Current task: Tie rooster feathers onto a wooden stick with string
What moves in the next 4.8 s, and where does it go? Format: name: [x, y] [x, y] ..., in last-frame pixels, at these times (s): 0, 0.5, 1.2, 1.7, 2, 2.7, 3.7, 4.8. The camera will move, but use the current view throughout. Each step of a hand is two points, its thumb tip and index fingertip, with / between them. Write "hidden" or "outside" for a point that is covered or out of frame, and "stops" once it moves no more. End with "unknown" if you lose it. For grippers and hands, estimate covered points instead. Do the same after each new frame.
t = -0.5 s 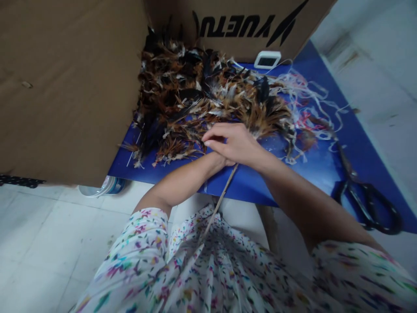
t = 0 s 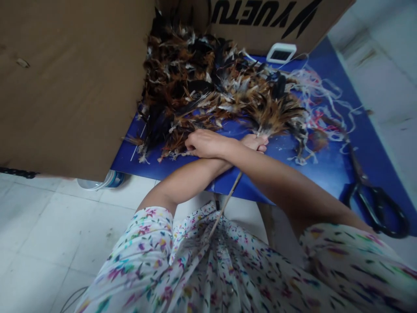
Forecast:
wooden stick with feather bundle: hidden [251, 148] [259, 143] [261, 144] [261, 143] [260, 142] [265, 141] [268, 138]
light brown rooster feather: hidden [245, 120] [287, 126] [273, 132] [271, 131] hidden hidden hidden
right hand: [194, 151]/[191, 154] [233, 109]/[239, 105] [285, 124]/[285, 125] [269, 132]/[269, 134] [272, 134]/[264, 136] [260, 124]/[261, 125] [268, 140]/[266, 148] [263, 122]/[258, 135]

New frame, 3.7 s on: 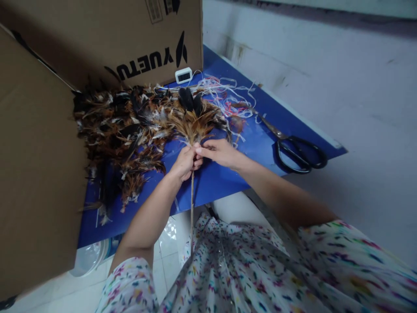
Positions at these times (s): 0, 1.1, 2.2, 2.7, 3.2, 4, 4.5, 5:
left hand: [203, 141]/[198, 153] [205, 146]/[202, 150] [204, 141]/[198, 151] [204, 143]/[203, 150] [192, 139]/[203, 147] [200, 141]/[198, 152] [204, 143]/[199, 153] [204, 145]/[207, 152]
right hand: [195, 151]/[200, 155] [185, 139]/[188, 150] [186, 136]/[188, 144] [186, 136]/[184, 147] [187, 133]/[187, 146] [188, 138]/[183, 148] [187, 139]/[186, 150] [187, 139]/[190, 151]

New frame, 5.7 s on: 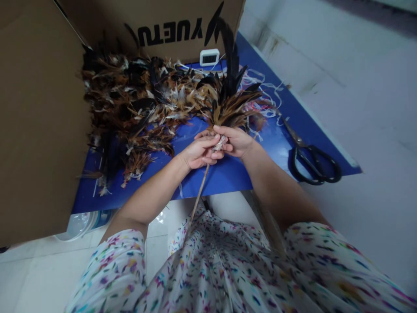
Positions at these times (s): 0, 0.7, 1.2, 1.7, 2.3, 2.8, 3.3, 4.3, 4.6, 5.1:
wooden stick with feather bundle: [218, 144] [214, 140] [212, 144] [210, 142] [207, 140] [208, 140] [210, 139] [203, 130] [207, 132] [210, 135]
brown feather with white fluff: hidden hidden hidden hidden [196, 110] [218, 129] [216, 131] hidden hidden hidden
left hand: [223, 136]/[225, 141] [222, 136]/[218, 141] [214, 139]/[208, 139] [215, 137]/[211, 138] [215, 133]/[211, 138] [213, 137]/[212, 137] [213, 132]/[213, 137] [210, 122]/[202, 132] [214, 132]/[208, 137] [220, 132]/[214, 136]
right hand: [208, 126]/[202, 137] [213, 124]/[212, 131] [172, 140]/[168, 141] [165, 143]/[164, 142] [190, 106]/[194, 103] [216, 129]/[212, 131] [218, 129]/[208, 130] [212, 111]/[218, 126] [195, 126]/[205, 134] [199, 124]/[204, 131]

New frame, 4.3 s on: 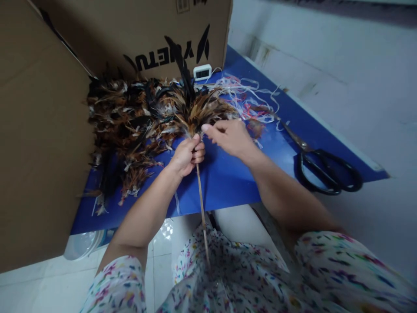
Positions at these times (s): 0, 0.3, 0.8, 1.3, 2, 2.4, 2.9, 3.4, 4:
wooden stick with feather bundle: [196, 143] [201, 145] [204, 147] [206, 148] [207, 147] [206, 147] [207, 147] [207, 152] [206, 153]
left hand: [202, 134]/[195, 144] [208, 144]/[201, 150] [214, 143]/[208, 148] [200, 135]/[214, 143] [212, 140]/[208, 149] [214, 141]/[206, 150] [215, 142]/[211, 150] [216, 142]/[213, 150] [215, 147]/[213, 148]
right hand: [202, 124]/[211, 138] [186, 140]/[199, 146] [193, 137]/[198, 143] unknown

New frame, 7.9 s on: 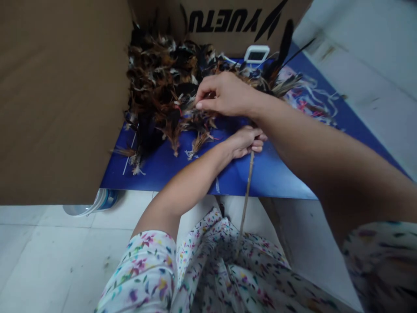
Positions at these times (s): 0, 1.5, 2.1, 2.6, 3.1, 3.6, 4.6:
gray-brown rooster feather: [192, 105] [269, 147] [271, 119] [269, 122] [267, 125] hidden hidden
left hand: [267, 131]/[260, 132] [261, 124]/[260, 128] [262, 128]/[261, 129] [262, 129]/[260, 130] [261, 125]/[260, 130] [265, 128]/[265, 131] [269, 131]/[265, 135]
right hand: [198, 108]/[200, 108] [274, 146]/[274, 149] [275, 114]/[265, 118] [274, 116]/[262, 120] [270, 119]/[258, 123] [271, 120]/[261, 123] [308, 76]/[302, 86]

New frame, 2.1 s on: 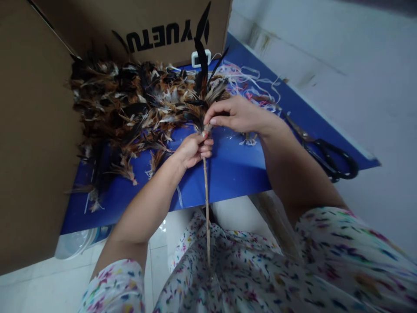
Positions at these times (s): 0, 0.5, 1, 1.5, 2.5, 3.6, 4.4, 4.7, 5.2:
left hand: [210, 134]/[206, 136] [210, 135]/[206, 138] [208, 132]/[206, 137] [212, 134]/[210, 138] [216, 136]/[211, 141] [214, 135]/[210, 137] [208, 126]/[217, 133] [210, 126]/[216, 136] [213, 127]/[212, 139]
right hand: [210, 122]/[205, 126] [212, 123]/[205, 128] [210, 126]/[204, 131] [212, 126]/[205, 131] [226, 83]/[228, 91] [191, 127]/[194, 133] unknown

